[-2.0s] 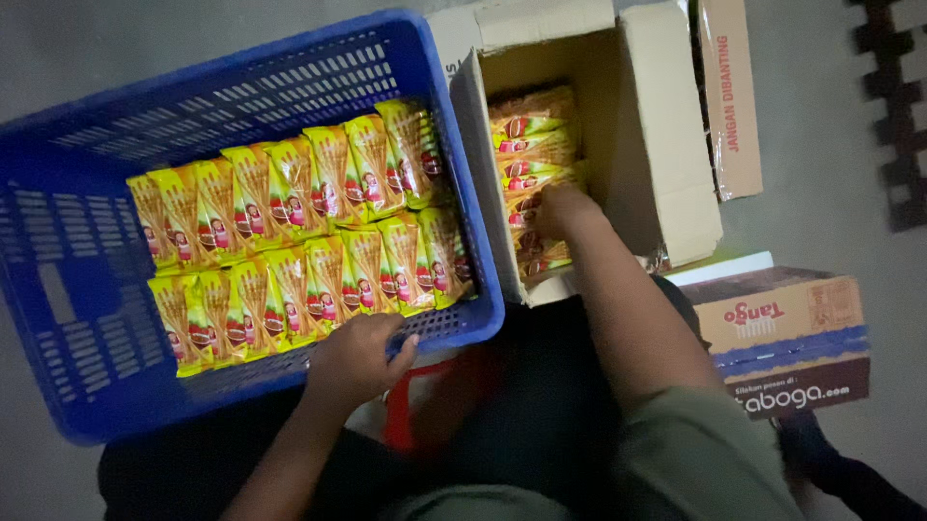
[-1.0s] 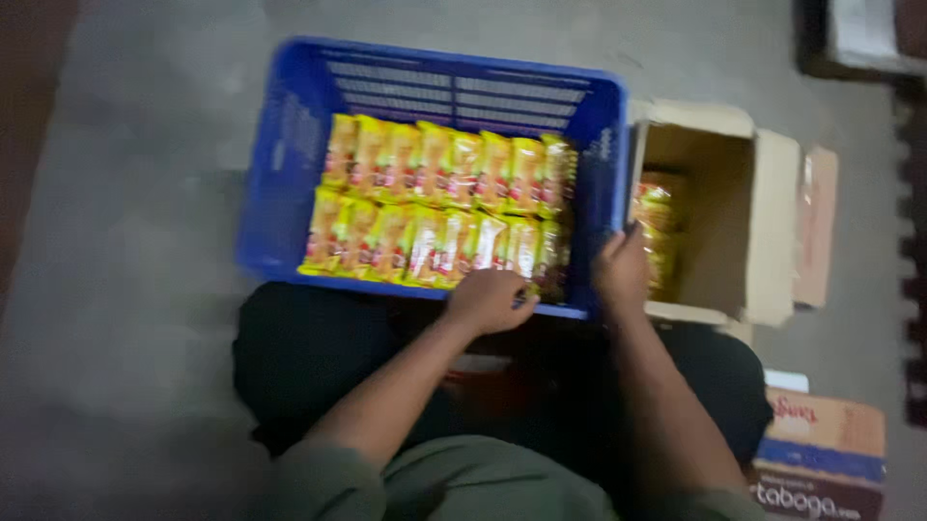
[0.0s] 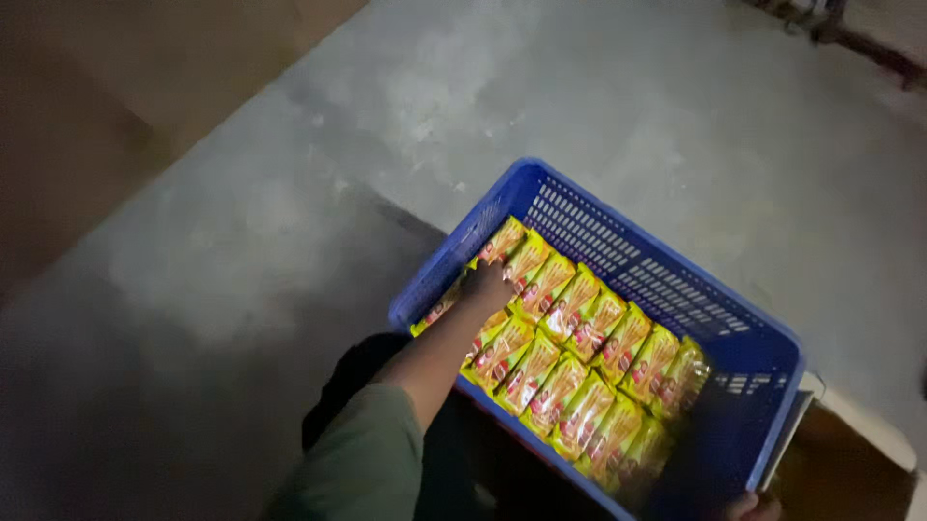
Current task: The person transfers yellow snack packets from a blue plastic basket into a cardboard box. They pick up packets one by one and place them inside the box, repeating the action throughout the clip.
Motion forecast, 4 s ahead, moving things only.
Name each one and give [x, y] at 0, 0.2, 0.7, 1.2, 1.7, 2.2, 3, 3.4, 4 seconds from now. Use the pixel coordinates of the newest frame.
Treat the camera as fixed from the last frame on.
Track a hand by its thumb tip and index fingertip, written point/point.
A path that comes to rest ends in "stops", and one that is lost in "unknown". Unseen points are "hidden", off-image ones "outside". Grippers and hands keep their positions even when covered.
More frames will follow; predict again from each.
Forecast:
yellow snack packet: [524, 265] [550, 300] [558, 221] [541, 306] [608, 293] [644, 234] [613, 231] [610, 227] [613, 223]
left hand: [512, 287]/[503, 281] [532, 322]/[521, 318] [545, 245]/[544, 242] [474, 326]/[472, 323] [505, 331]/[512, 311] [514, 315]/[503, 315] [509, 320]/[487, 313] stops
right hand: [753, 472]/[760, 478] outside [808, 442]/[822, 437] [654, 282]/[628, 267] [692, 309]/[679, 298] [701, 233]/[694, 236] [655, 250]/[654, 244] [601, 273]/[594, 256] [594, 264]/[563, 253]

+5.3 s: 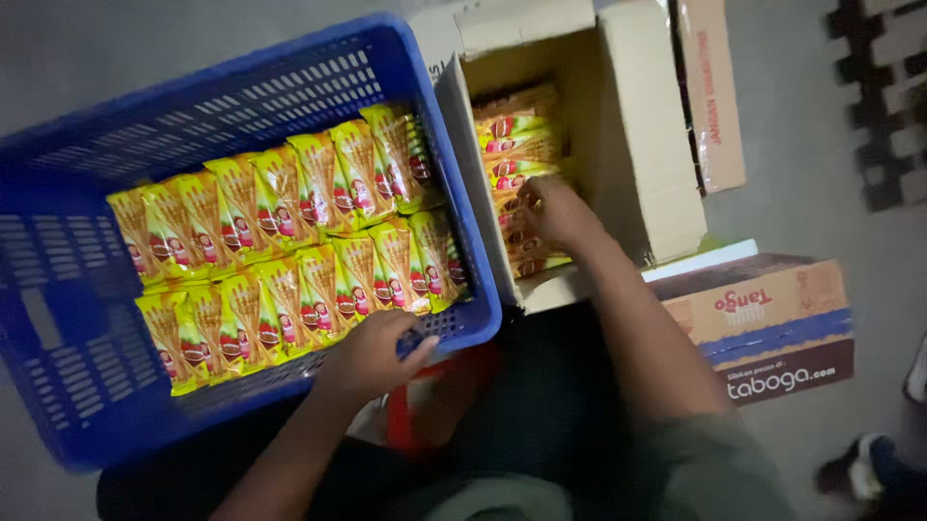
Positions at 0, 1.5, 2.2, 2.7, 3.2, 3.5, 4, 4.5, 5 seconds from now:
yellow snack packet: [204, 221] [204, 221] [204, 221] [196, 228] [347, 319] [447, 344] [614, 220] [530, 99] [517, 111]
left hand: [434, 348]/[418, 344] [211, 360]/[221, 366] [222, 255]/[218, 249] [192, 266]/[196, 276] [302, 360]/[313, 361] [397, 399]/[396, 384] [438, 356]/[423, 344] [435, 356]/[419, 347] [436, 352]/[415, 348]
right hand: [523, 216]/[521, 203] [501, 274]/[527, 251] [536, 233]/[565, 228] [501, 278]/[532, 263] [478, 290]/[500, 248] [489, 322]/[509, 283] [659, 238]/[671, 233] [552, 105]/[581, 107] [514, 107]/[569, 129]

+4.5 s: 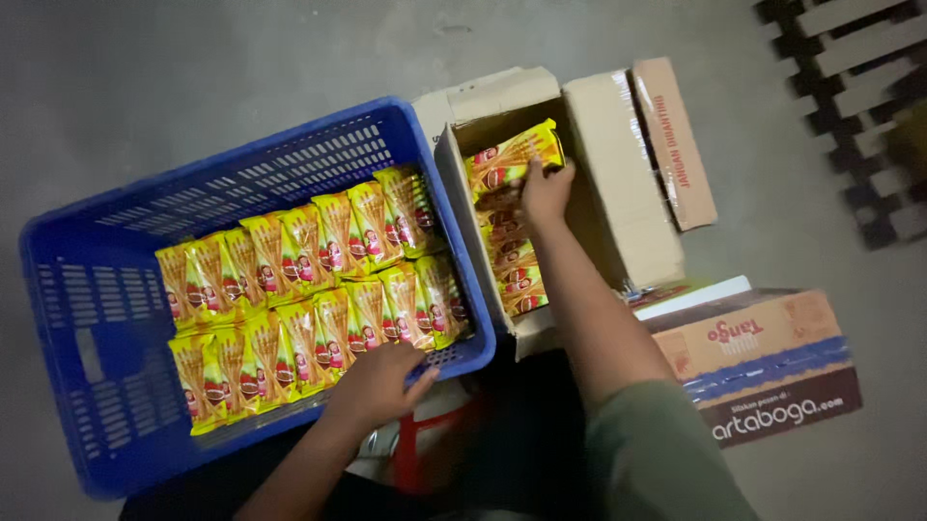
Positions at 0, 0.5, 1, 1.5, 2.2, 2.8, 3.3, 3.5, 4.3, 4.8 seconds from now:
yellow snack packet: [269, 259] [269, 259] [269, 259] [269, 259] [269, 259] [269, 259] [269, 259] [270, 253] [296, 308] [457, 347]
left hand: [436, 383]/[422, 378] [438, 382]/[419, 379] [439, 382]/[418, 381] [438, 381]/[422, 378] [440, 379]/[424, 376] [359, 325]/[368, 332] [264, 286]/[268, 290] [279, 284]/[273, 296] [252, 354]/[260, 344] [398, 386]/[398, 369]
right hand: [535, 163]/[560, 164] [505, 167]/[557, 184] [473, 186]/[532, 177] [499, 188]/[547, 177] [494, 270]/[498, 247] [512, 252]/[521, 238] [518, 253]/[525, 257] [531, 253]/[537, 247] [488, 267]/[508, 234] [493, 341]/[482, 351]

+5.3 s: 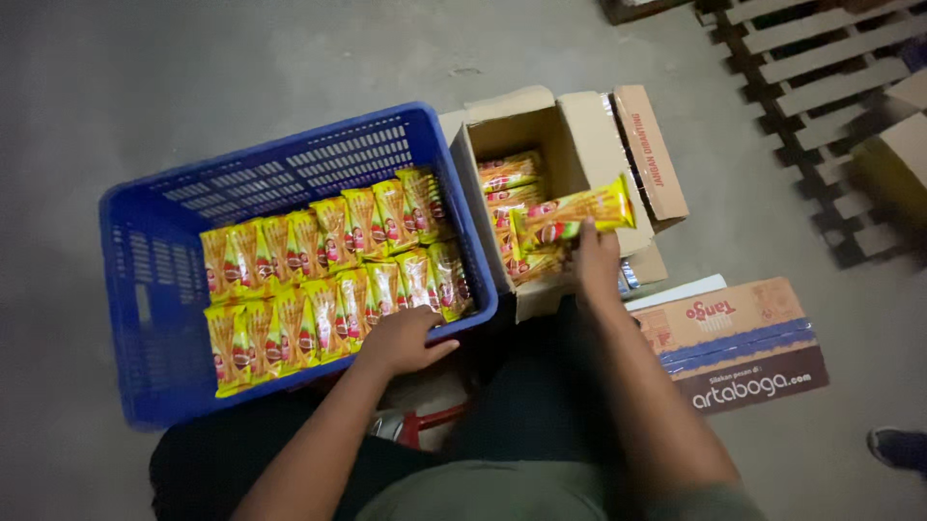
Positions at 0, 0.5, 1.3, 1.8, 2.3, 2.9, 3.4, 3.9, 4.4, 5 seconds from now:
yellow snack packet: [574, 216] [521, 200] [512, 192] stops
yellow snack packet: [335, 233] [335, 233] [335, 233] [335, 233] [335, 233] [335, 233] [335, 233] [333, 231] [311, 231] [441, 310]
left hand: [455, 350]/[443, 336] [434, 352]/[438, 334] [434, 352]/[440, 333] [439, 349]/[438, 333] [441, 350]/[440, 333] [443, 347]/[439, 337] [344, 257]/[350, 266] [337, 259]/[337, 264] [310, 256]/[310, 274] [406, 327]/[412, 328]
right hand: [587, 228]/[586, 227] [525, 201]/[519, 214] [497, 201]/[508, 231] [490, 208]/[506, 228] [494, 218]/[495, 225] [498, 230]/[504, 224] [492, 234]/[497, 232] [495, 230]/[500, 232] [480, 229]/[487, 230] [491, 300]/[495, 274]

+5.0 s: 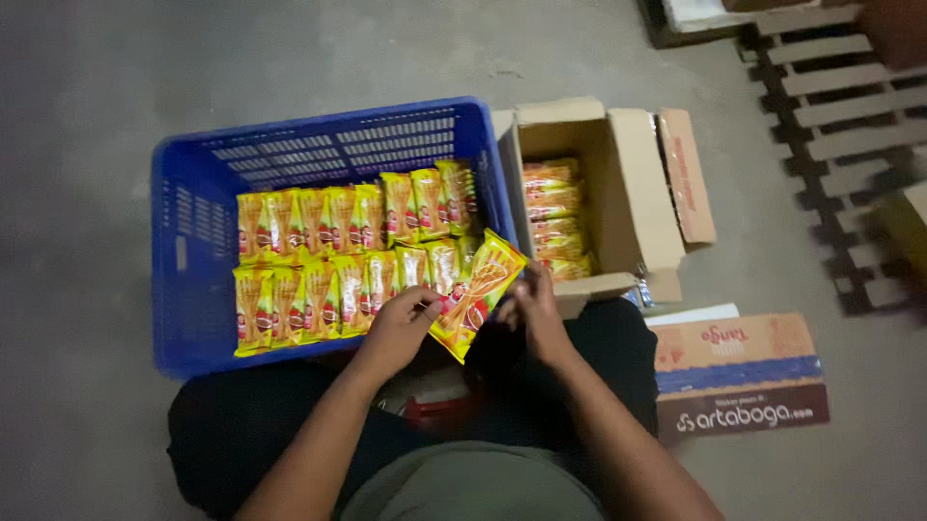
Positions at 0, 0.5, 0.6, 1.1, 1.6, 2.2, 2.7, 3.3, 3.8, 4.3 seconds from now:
yellow snack packet: [477, 295] [540, 322] [547, 320] [595, 261] [567, 212] [555, 229] [548, 226] [555, 212] stops
left hand: [441, 306]/[445, 309] [505, 334]/[510, 334] [507, 330]/[512, 330] [504, 316]/[493, 299] [496, 325]/[483, 314] [495, 327]/[484, 314] [496, 328]/[482, 317] [492, 330]/[478, 316] [497, 329]/[480, 316] [494, 319]/[482, 312]
right hand: [521, 294]/[525, 270] [603, 301]/[587, 305] [616, 301]/[597, 303] [628, 269]/[621, 267] [569, 213]/[585, 219] [535, 244]/[577, 253] [524, 261]/[535, 250] [550, 224]/[568, 223] [535, 223]/[531, 232] [527, 219]/[531, 231]

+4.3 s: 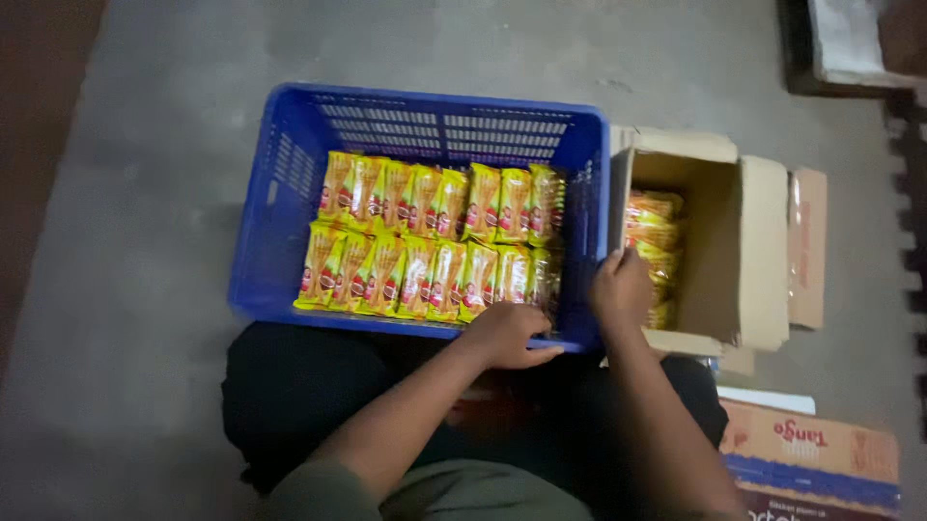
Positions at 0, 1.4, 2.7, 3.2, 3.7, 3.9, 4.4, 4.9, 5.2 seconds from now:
yellow snack packet: [482, 203] [491, 190] [705, 300] [643, 284] stops
left hand: [561, 356]/[546, 342] [481, 223]/[473, 215] [572, 361]/[553, 334] [567, 361]/[538, 343] [565, 358]/[541, 336] stops
right hand: [621, 257]/[618, 269] [604, 255]/[621, 259] [758, 325]/[768, 330] [671, 291]/[682, 289] [662, 306]/[664, 310] [668, 301]/[679, 299] [642, 303]/[636, 281] [618, 302]/[628, 279] [601, 320]/[598, 301]

